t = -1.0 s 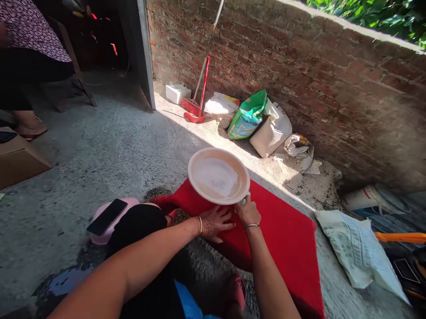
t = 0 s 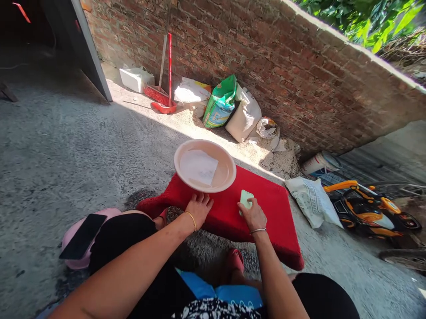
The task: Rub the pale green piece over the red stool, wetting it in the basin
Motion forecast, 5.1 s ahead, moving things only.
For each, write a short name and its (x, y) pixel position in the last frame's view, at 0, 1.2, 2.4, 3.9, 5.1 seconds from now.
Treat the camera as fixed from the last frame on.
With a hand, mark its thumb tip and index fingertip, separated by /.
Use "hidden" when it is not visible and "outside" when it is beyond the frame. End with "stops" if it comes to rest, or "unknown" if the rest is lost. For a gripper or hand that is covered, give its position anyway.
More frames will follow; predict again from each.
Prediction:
pale green scrub brush: (246, 201) (225, 202) (223, 208) (266, 223) (275, 220)
left hand: (208, 216)/(215, 201) (215, 207)/(210, 207) (213, 210)/(214, 210) (210, 203)/(207, 203) (216, 200)/(213, 203)
right hand: (239, 203)/(247, 201) (226, 202)/(233, 195) (226, 206)/(233, 197) (265, 225)/(267, 218) (280, 221)/(278, 218)

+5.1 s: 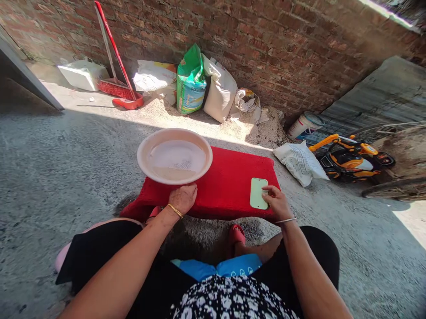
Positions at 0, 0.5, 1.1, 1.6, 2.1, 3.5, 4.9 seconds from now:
pale green scrub brush: (259, 193) (213, 194) (248, 195) (297, 214) (246, 209) (188, 204) (293, 207)
left hand: (196, 190)/(194, 193) (197, 187)/(195, 191) (201, 188)/(199, 191) (200, 188)/(197, 191) (155, 195)/(153, 195) (159, 193)/(157, 190) (206, 210)/(214, 191)
right hand: (263, 193)/(262, 191) (211, 192)/(218, 182) (244, 202)/(244, 191) (289, 211)/(298, 210) (237, 212)/(250, 198) (184, 214)/(191, 192) (288, 209)/(294, 203)

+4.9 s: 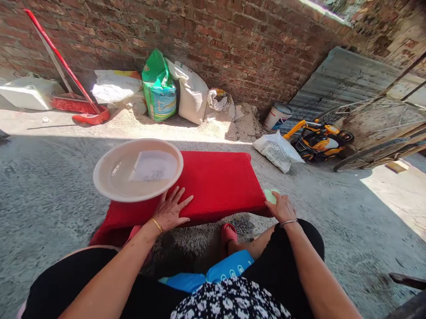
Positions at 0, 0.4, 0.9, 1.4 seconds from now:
pale green scrub brush: (271, 196) (224, 188) (266, 185) (251, 182)
right hand: (266, 200)/(272, 192) (225, 197)/(223, 185) (263, 189)/(263, 183) (246, 185)/(250, 180)

